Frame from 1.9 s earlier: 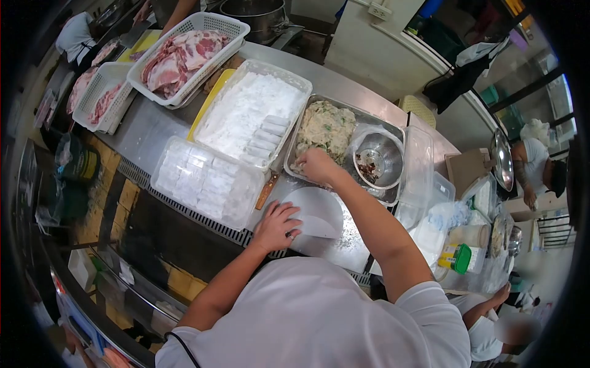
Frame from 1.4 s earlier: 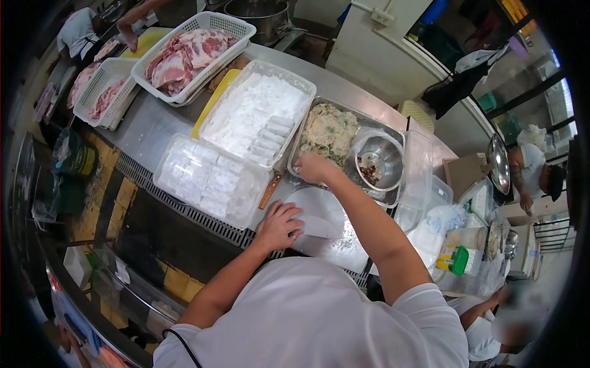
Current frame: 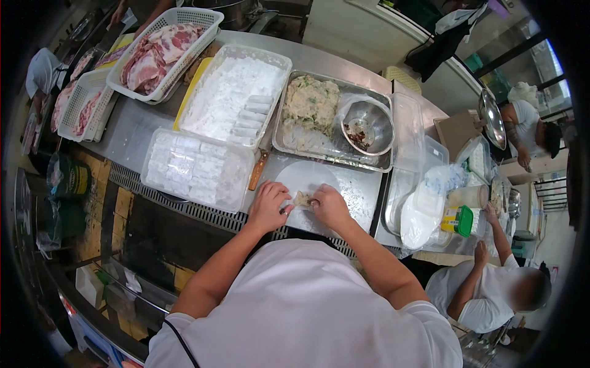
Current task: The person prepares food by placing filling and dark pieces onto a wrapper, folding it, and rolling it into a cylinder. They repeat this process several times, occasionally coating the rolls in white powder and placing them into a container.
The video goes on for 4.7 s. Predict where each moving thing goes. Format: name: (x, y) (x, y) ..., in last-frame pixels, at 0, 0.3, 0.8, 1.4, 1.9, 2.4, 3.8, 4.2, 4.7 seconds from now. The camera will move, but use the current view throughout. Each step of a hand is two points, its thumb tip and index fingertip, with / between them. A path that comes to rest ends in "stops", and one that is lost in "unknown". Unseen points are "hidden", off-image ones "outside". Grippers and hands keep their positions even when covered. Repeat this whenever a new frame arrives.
right hand: (313, 203)/(313, 200) (307, 204)/(306, 197) (319, 206)/(317, 198) (326, 201)/(322, 198) (308, 139)/(301, 138) (318, 148)/(313, 148) (310, 196)/(308, 191) (366, 146)/(366, 141) (363, 148)/(359, 139)

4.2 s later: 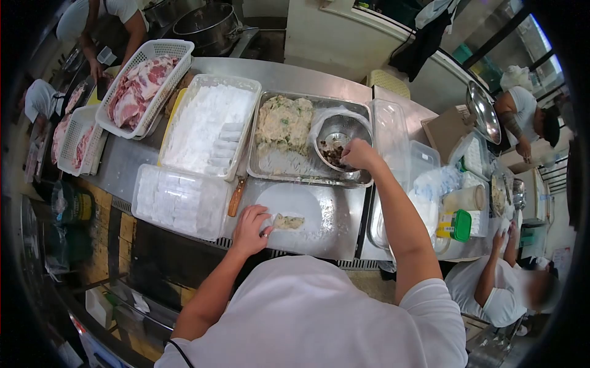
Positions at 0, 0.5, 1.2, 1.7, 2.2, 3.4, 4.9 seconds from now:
small dark food pieces: hidden hidden hidden hidden hidden (341, 157) (290, 221)
left hand: (270, 229)/(268, 217) (272, 226)/(271, 213) (272, 226)/(271, 213) (272, 227)/(270, 214) (272, 227)/(271, 215) (272, 227)/(270, 215) (266, 213)/(259, 198)
right hand: (344, 161)/(344, 156) (341, 164)/(337, 155) (329, 169)/(335, 165) (323, 159)/(327, 151) (333, 163)/(333, 161) (339, 161)/(339, 154) (318, 214)/(325, 211)

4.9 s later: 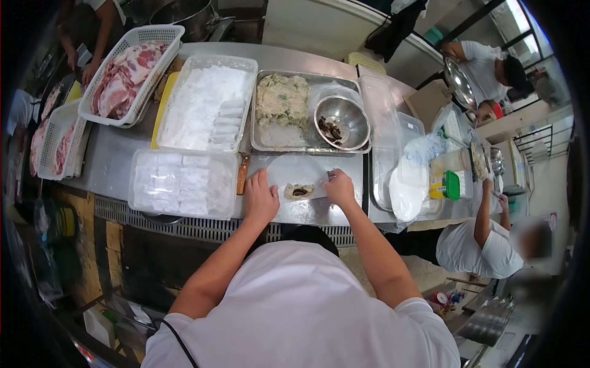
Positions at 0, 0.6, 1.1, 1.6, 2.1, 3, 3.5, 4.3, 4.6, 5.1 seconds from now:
thin round white wrapper: (297, 178) (296, 180) (301, 180) (298, 180) (300, 194) stops
left hand: (274, 186)/(267, 172) (280, 209)/(269, 209) (300, 205)/(301, 200) (296, 212)/(293, 189) (295, 230)/(299, 202) (298, 202)/(298, 198) (298, 200)/(300, 191) stops
right hand: (323, 183)/(329, 179) (318, 195)/(322, 197) (311, 202)/(313, 197) (305, 205)/(303, 198) (317, 221)/(312, 201) (308, 213)/(307, 204) (310, 203)/(309, 196) (296, 164)/(301, 159) (274, 163)/(273, 153) (287, 168)/(273, 150)

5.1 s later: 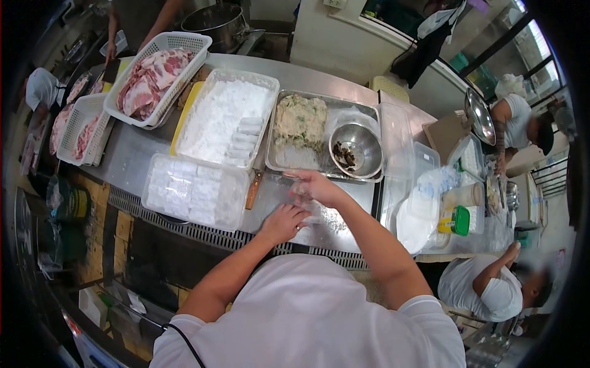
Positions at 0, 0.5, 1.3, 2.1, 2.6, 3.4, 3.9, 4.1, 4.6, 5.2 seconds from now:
thin round white wrapper: (310, 219) (313, 219) (310, 210) (289, 146) (254, 115) stops
left hand: (305, 225)/(310, 214) (306, 225)/(310, 214) (306, 216)/(310, 205) (287, 216)/(283, 201) (287, 215)/(281, 201) (288, 217)/(284, 202) (346, 233)/(351, 220) (347, 239)/(354, 229) (380, 239)/(389, 230) (390, 233)/(401, 222)
right hand: (296, 191)/(285, 171) (330, 215)/(313, 205) (315, 216)/(315, 205) (289, 153)/(288, 141) (256, 113)/(257, 112) (309, 207)/(308, 203) (370, 237)/(371, 233) (401, 242)/(405, 239) (413, 243)/(412, 240) (395, 245)/(398, 243)

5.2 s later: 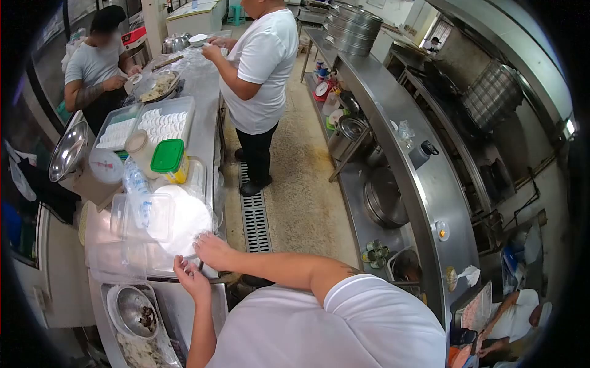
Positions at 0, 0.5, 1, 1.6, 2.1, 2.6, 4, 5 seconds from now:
thin round white wrapper: (184, 225) (195, 249) (177, 303) (198, 345) stops
portion of beige filling: hidden hidden hidden hidden hidden hidden (161, 362) (212, 347)
left hand: (192, 266)/(178, 256) (196, 288)/(177, 271) (196, 332)/(189, 328) (231, 358)/(221, 357) (219, 353)/(216, 356) (217, 354)/(210, 352) (216, 355)/(211, 356) (219, 357)/(214, 361)
right hand: (204, 253)/(201, 248) (204, 277)/(200, 272) (203, 313)/(195, 311) (216, 330)/(212, 331) (209, 328)/(206, 323) (215, 317)/(198, 312) (162, 367)/(164, 367) (213, 348)/(211, 351)

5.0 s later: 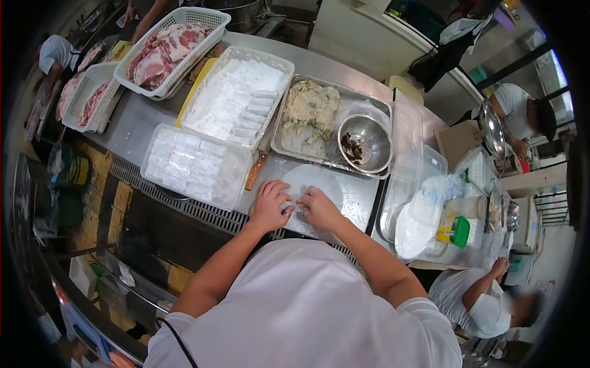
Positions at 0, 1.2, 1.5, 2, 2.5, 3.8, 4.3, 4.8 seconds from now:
right hand: (305, 210)/(300, 204) (329, 199)/(325, 194) (303, 135)/(304, 133) (303, 119)/(301, 120) (288, 119)/(292, 119) (350, 187)/(346, 181) (360, 154)/(353, 149) (354, 159)/(348, 152)

